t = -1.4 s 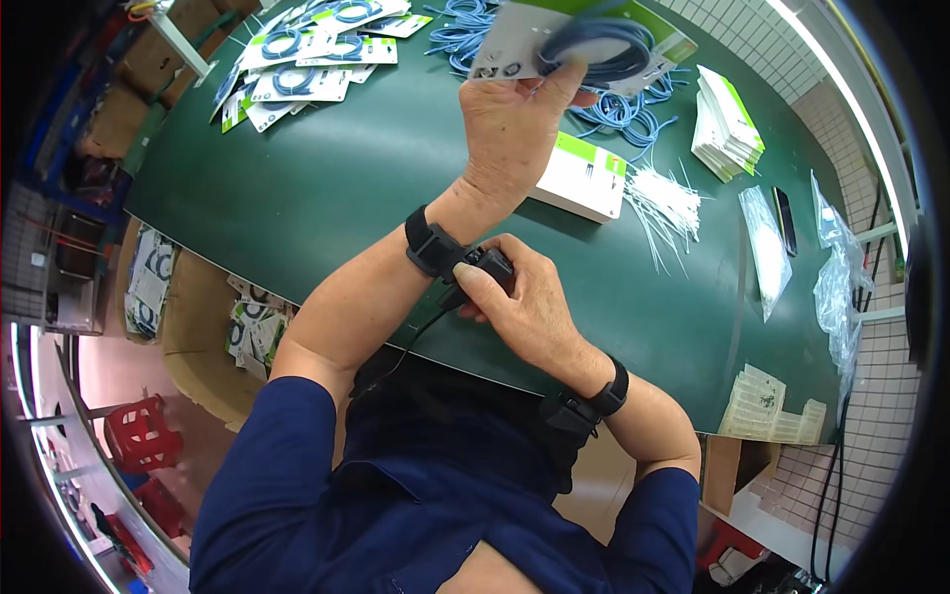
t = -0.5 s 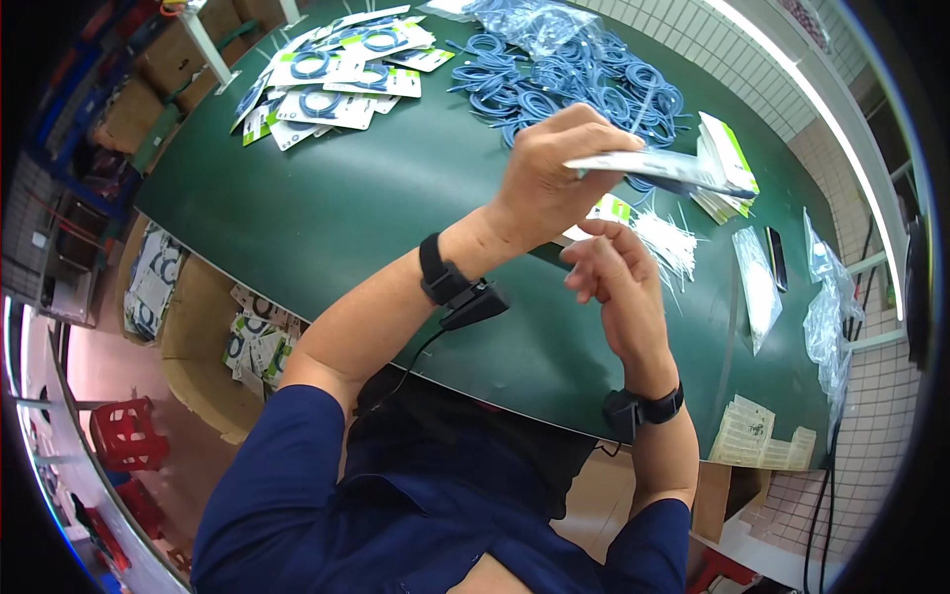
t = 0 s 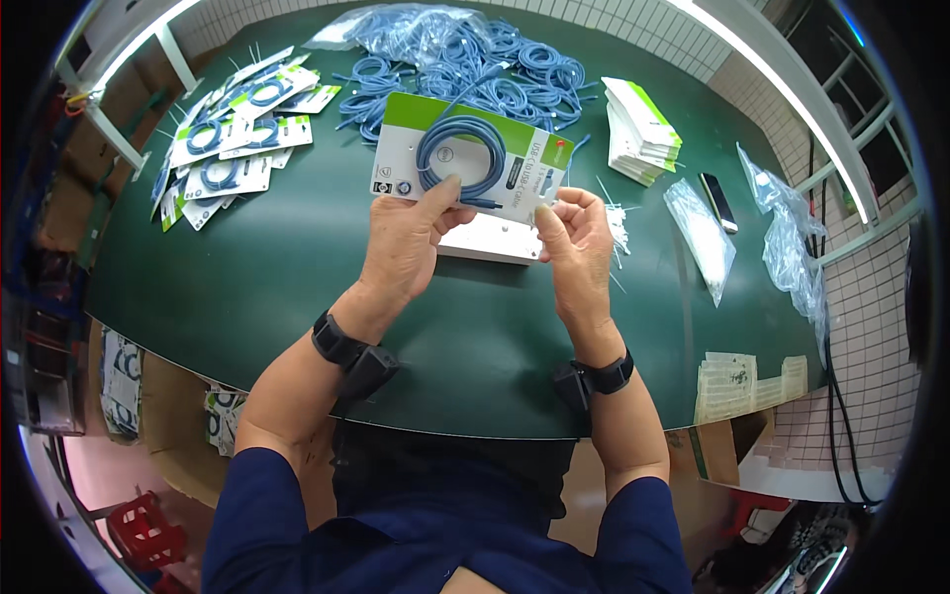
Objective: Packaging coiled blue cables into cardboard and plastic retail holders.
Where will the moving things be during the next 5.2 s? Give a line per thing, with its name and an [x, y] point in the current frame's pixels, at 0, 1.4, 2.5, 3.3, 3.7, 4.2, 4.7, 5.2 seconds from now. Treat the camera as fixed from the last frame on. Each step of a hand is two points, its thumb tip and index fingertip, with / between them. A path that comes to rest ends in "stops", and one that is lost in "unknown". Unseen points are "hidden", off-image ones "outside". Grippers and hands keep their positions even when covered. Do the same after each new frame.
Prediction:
green and white card with coiled blue cable: [469, 159] [547, 121] [452, 190] [521, 182] [502, 228] [497, 280] [496, 269] [493, 268]
left hand: [453, 177]/[455, 161] [577, 392]/[581, 346] [567, 396]/[570, 352] [440, 164]/[427, 122] [478, 218]/[486, 179] [480, 286]/[494, 254] [472, 276]/[470, 259] [459, 266]/[474, 256]
right hand: [541, 204]/[547, 189] [555, 165]/[558, 153] [489, 225]/[513, 215] [568, 214]/[564, 200] [548, 236]/[542, 217] [522, 271]/[522, 253] stops

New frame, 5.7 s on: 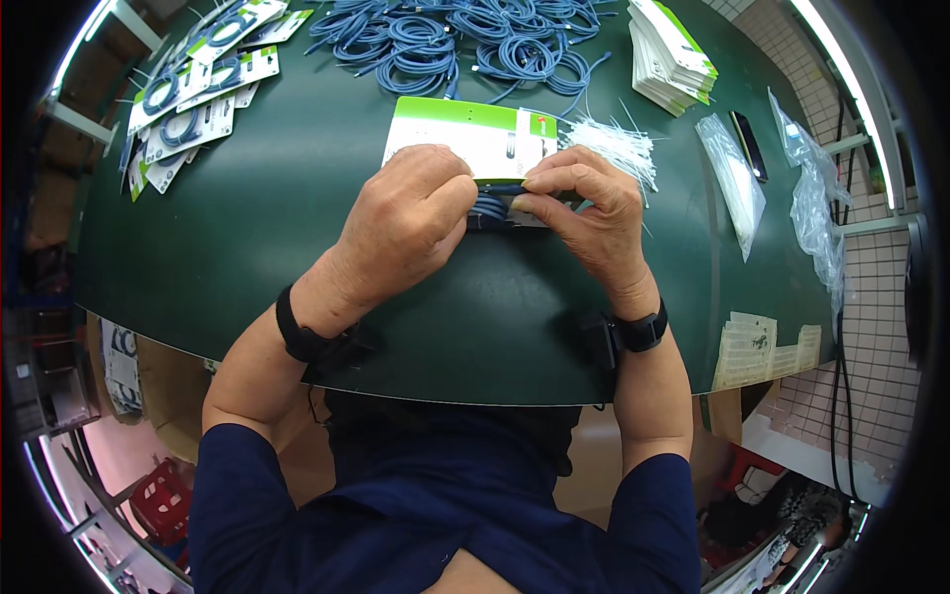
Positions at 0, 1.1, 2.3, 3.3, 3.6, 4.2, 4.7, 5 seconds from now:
green and white card with coiled blue cable: [491, 202] [498, 216] hidden [529, 252] [530, 251] [531, 249] [537, 276] [538, 276]
white zip tie: hidden hidden hidden hidden hidden [592, 202] [602, 213] [571, 202]
right hand: [521, 203]/[526, 184] [600, 162]/[604, 149] [603, 184]/[604, 180] [613, 198]/[615, 198] [610, 192]/[616, 191] [602, 195]/[608, 193] [602, 156]/[599, 162] [577, 148]/[575, 159]

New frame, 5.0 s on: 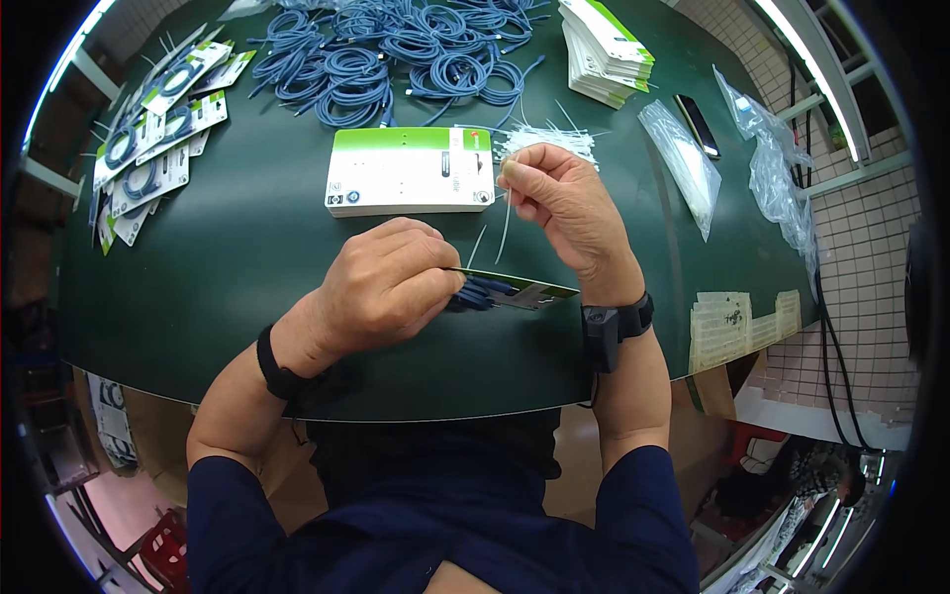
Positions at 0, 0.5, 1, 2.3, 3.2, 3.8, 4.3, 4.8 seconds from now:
green and white card with coiled blue cable: [481, 290] [480, 287] [475, 283] [476, 282] [483, 293] [482, 287] [462, 275] [450, 274]
white zip tie: [508, 212] [505, 216] [503, 212] [468, 224] [468, 287] [470, 257] [446, 215] [438, 216]
left hand: [447, 281]/[447, 279] [445, 279]/[445, 278] [440, 274]/[438, 270] [436, 273]/[437, 272] [445, 287]/[438, 291] [444, 281]/[445, 283] [437, 264]/[435, 248] [427, 255]/[430, 239]
right hand: [507, 159]/[507, 170] [502, 163]/[496, 181] [504, 165]/[501, 167] [465, 195]/[466, 200] [456, 247]/[448, 255] [459, 249]/[449, 248] [489, 244]/[492, 211] [454, 260]/[463, 229]

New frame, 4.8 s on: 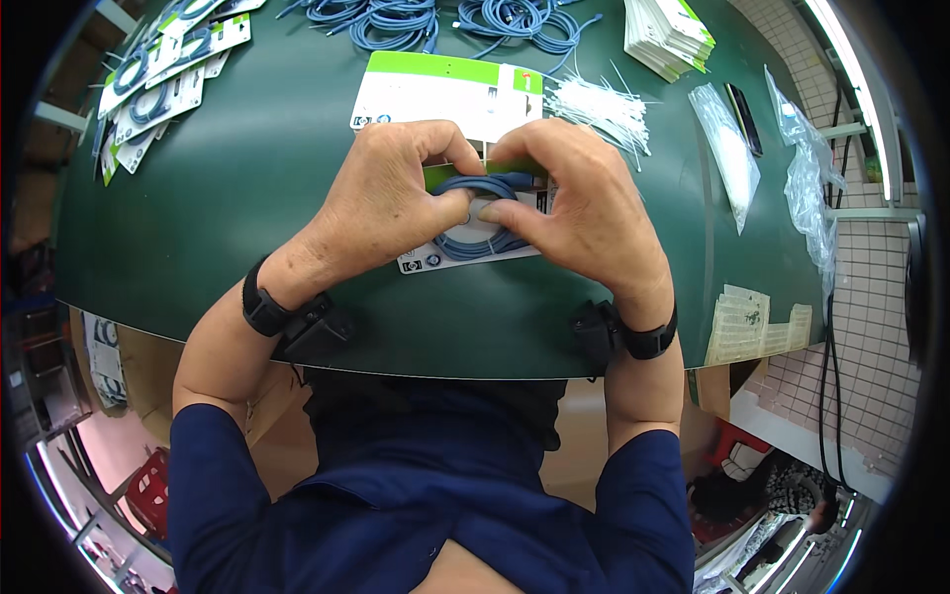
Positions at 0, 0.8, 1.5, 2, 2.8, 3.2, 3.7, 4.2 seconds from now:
green and white card with coiled blue cable: [490, 217] [491, 231] [492, 238] [489, 238] [482, 223] [478, 218] [472, 212] [468, 211]
white zip tie: [484, 151] [493, 155] [500, 156] [497, 162] [499, 217] [496, 201] [489, 178] [487, 186]
left hand: [466, 193]/[471, 176] [467, 204]/[474, 187] [474, 210]/[479, 194] [472, 211]/[480, 194] [465, 194]/[484, 178] [455, 187]/[481, 172] [452, 186]/[470, 168] [446, 186]/[470, 170]
right hand: [497, 202]/[513, 169] [490, 139]/[502, 134] [497, 129]/[506, 124] [497, 135]/[498, 115] [507, 217]/[479, 199] [502, 220]/[481, 199] [493, 199]/[482, 192] [496, 221]/[495, 225]

